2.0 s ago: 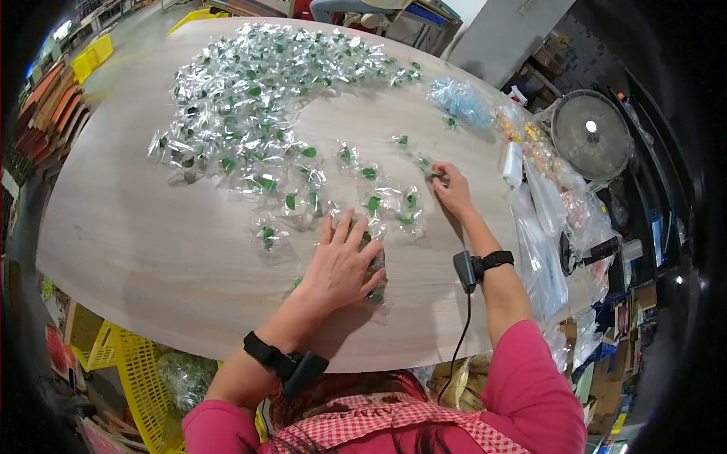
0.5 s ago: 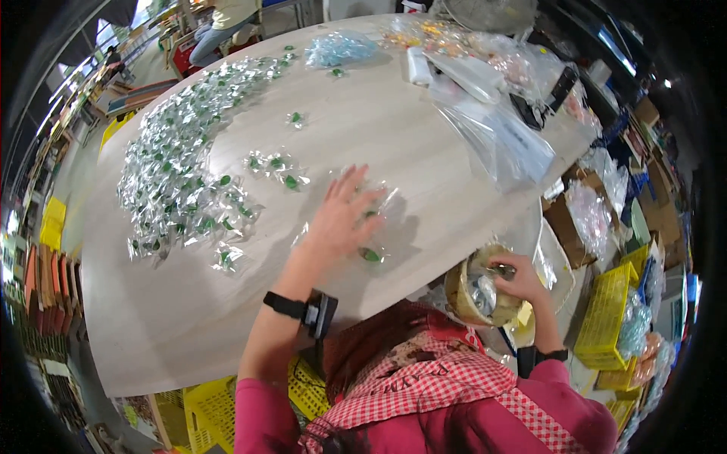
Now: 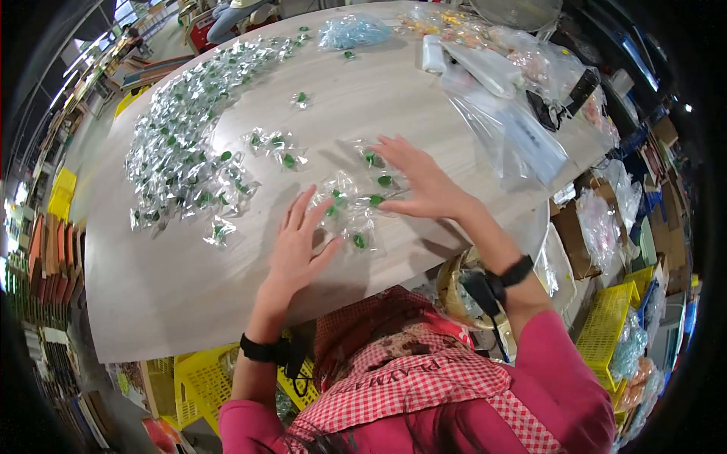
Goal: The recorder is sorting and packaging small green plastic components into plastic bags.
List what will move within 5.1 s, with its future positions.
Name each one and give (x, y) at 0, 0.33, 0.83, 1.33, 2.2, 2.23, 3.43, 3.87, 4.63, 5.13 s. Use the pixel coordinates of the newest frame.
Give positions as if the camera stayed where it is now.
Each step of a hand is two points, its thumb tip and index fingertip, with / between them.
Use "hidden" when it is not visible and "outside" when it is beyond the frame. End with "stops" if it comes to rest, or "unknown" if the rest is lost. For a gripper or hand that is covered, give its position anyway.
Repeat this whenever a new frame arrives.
handful of wrapped green parts: (379, 182) (391, 181) (449, 226) (499, 268) hidden hidden hidden hidden hidden hidden
handful of wrapped green parts: (346, 221) (346, 221) (313, 233) (307, 228) (307, 247) (306, 248) (347, 144) (313, 128) (312, 131) (344, 165)
left hand: (334, 235)/(330, 202) (334, 232)/(332, 209) (320, 237)/(314, 223) (242, 205)/(232, 180) (276, 258)/(256, 220) (276, 257)/(256, 221) (280, 255)/(273, 229) (285, 259)/(282, 230) (286, 258)/(284, 230) (249, 252)/(244, 211)
right hand: (386, 198)/(377, 149) (390, 189)/(380, 170) (354, 223)/(334, 199) (488, 262)/(488, 249) (303, 262)/(279, 215) (303, 263)/(278, 217) (311, 124)/(307, 127) (290, 99)/(283, 114) (280, 107)/(278, 114) (319, 174)/(326, 163)

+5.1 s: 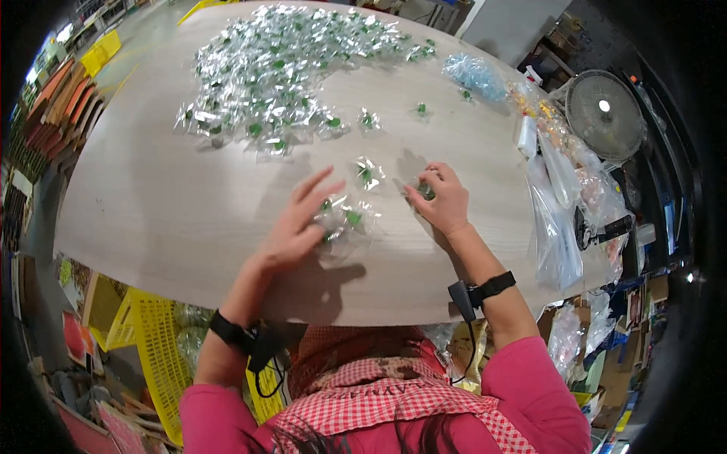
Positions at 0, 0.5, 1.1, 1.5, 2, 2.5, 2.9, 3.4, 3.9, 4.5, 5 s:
green part in clear wrapper: (367, 119) (367, 119) (384, 158) hidden hidden hidden hidden hidden hidden hidden hidden
handful of wrapped green parts: (425, 191) (424, 158) (407, 175) (335, 211) (401, 234) (486, 341) hidden hidden hidden hidden hidden
handful of wrapped green parts: hidden hidden hidden hidden hidden hidden (462, 230) (457, 228) (487, 149) (451, 164) (487, 161)
left hand: (323, 230)/(341, 186) (316, 247)/(326, 185) (324, 249)/(336, 215) (325, 242)/(330, 221) (354, 201)/(365, 184) (353, 162)/(346, 123) (412, 236)/(424, 189) (363, 234)/(375, 210) stops
right hand: (410, 188)/(420, 182) (410, 162)/(416, 151) (389, 171)/(379, 154) (348, 243)/(330, 180) (404, 251)/(409, 231) (482, 350)/(491, 338) (494, 335)/(494, 319) (466, 243)/(465, 216) (487, 148)/(478, 131) (443, 170)/(444, 151) (478, 159)/(481, 152)

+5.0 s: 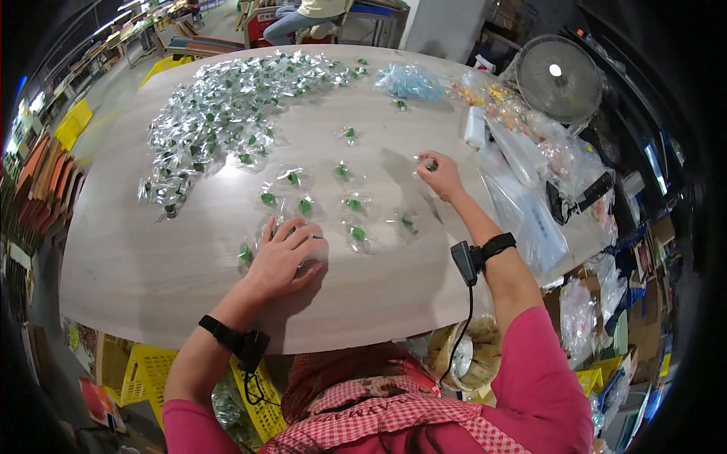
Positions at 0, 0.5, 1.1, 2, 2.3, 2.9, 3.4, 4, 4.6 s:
green part in clear wrapper: (350, 134) (351, 136) (405, 201) hidden hidden hidden hidden hidden hidden
handful of wrapped green parts: (353, 204) (353, 204) (396, 223) hidden hidden hidden hidden hidden hidden
handful of wrapped green parts: (257, 252) (279, 249) (279, 249) (279, 249) (273, 253) (382, 286) (379, 301) (419, 281) (400, 268)
left hand: (313, 267)/(319, 244) (335, 244)/(350, 174) (383, 245)/(389, 204) (455, 361)/(465, 350) (336, 270)/(330, 224) (372, 308)/(368, 256) (383, 316)/(385, 297) (352, 275)/(358, 266) (397, 270)/(398, 264)
right hand: (418, 166)/(421, 158) (347, 139)/(354, 127) (408, 200)/(411, 193) (473, 335)/(474, 325) (470, 339)/(473, 325) (395, 300)/(408, 247) (375, 313)/(368, 272) (458, 251)/(459, 223) (394, 282)/(409, 247)

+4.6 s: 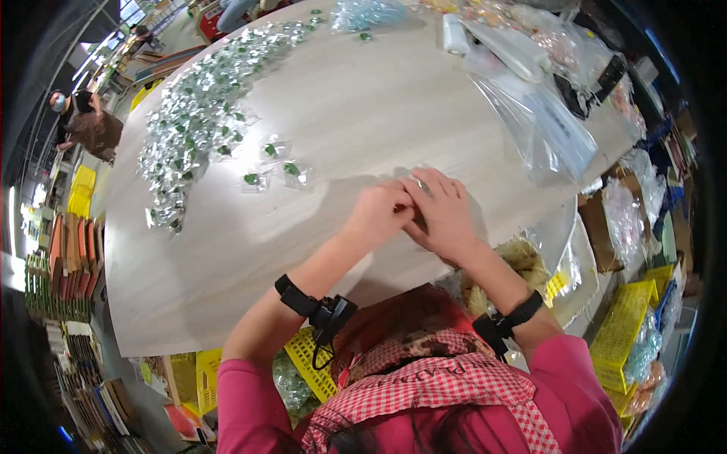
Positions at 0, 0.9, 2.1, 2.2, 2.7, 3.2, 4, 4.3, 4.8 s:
handful of wrapped green parts: hidden (298, 205) (298, 205) (298, 205) (291, 210) (329, 195) (396, 215) (509, 243) hidden
handful of wrapped green parts: hidden (258, 197) (314, 255) (313, 256) (308, 256) (308, 244) (309, 250) (310, 239) (293, 228)
left hand: (404, 210)/(404, 202) (263, 201)/(267, 180) (330, 269)/(319, 240) (329, 269)/(318, 241) (328, 268)/(317, 241) (323, 257)/(312, 233) (325, 262)/(314, 235) (322, 247)/(307, 220) (195, 213)/(181, 193)
right hand: (404, 224)/(407, 182) (436, 228)/(422, 201) (368, 167)/(355, 151) (371, 167)/(360, 151) (269, 187)/(270, 177) (306, 137)/(300, 136) (387, 216)/(389, 210) (494, 236)/(498, 233) (401, 260)/(382, 221)

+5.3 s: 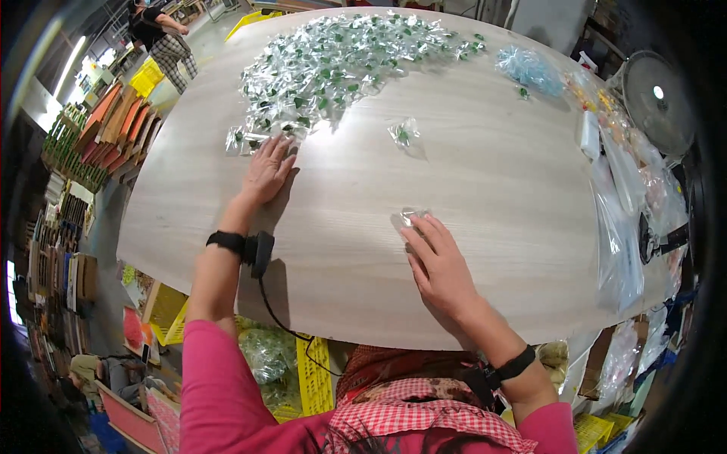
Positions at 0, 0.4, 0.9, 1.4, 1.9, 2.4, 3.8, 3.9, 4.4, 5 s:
handful of wrapped green parts: (413, 219) (436, 227) (409, 220) (385, 214) (448, 289) hidden hidden hidden hidden hidden
handful of wrapped green parts: (279, 141) (336, 193) (352, 199) hidden hidden hidden hidden hidden hidden hidden
left hand: (293, 159)/(291, 139) (317, 194)/(327, 149) (331, 216)/(350, 198) (375, 227)/(380, 220) (390, 269)/(391, 269) (365, 277)/(364, 274) (390, 279)/(387, 274) (392, 281)/(389, 274) (427, 334)/(434, 328) (478, 367)/(481, 352)
right hand: (412, 258)/(406, 229) (445, 232)/(441, 206) (410, 131)/(403, 119) (384, 228)/(380, 204) (440, 299)/(438, 283) (515, 384)/(531, 354) (498, 379)/(494, 374) (523, 352)/(518, 349) (532, 343)/(527, 345) (517, 351)/(516, 345)

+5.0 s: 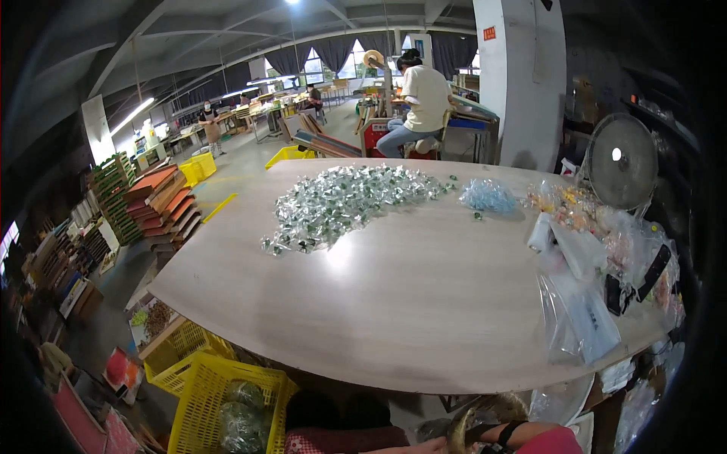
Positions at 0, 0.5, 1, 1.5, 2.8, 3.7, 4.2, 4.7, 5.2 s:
large clear plastic bag of green parts: (470, 437) (476, 439) (471, 433) hidden (302, 427) (287, 444) (300, 432) (305, 431) (308, 440)
left hand: (441, 448)/(447, 438) (439, 438)/(442, 436) (440, 428)/(442, 428) (450, 440)/(456, 438) (205, 431)/(222, 430) (223, 442)/(223, 425) (254, 439)/(271, 425) (297, 450)/(289, 439) (301, 444)/(297, 439)
right hand: (485, 433)/(485, 430) (543, 432)/(543, 427) (512, 440)/(509, 438) (475, 427)/(472, 424) (368, 407)/(353, 397) (313, 433)/(300, 426) (311, 416)/(312, 426) (294, 443)/(279, 424) (300, 441)/(295, 426)

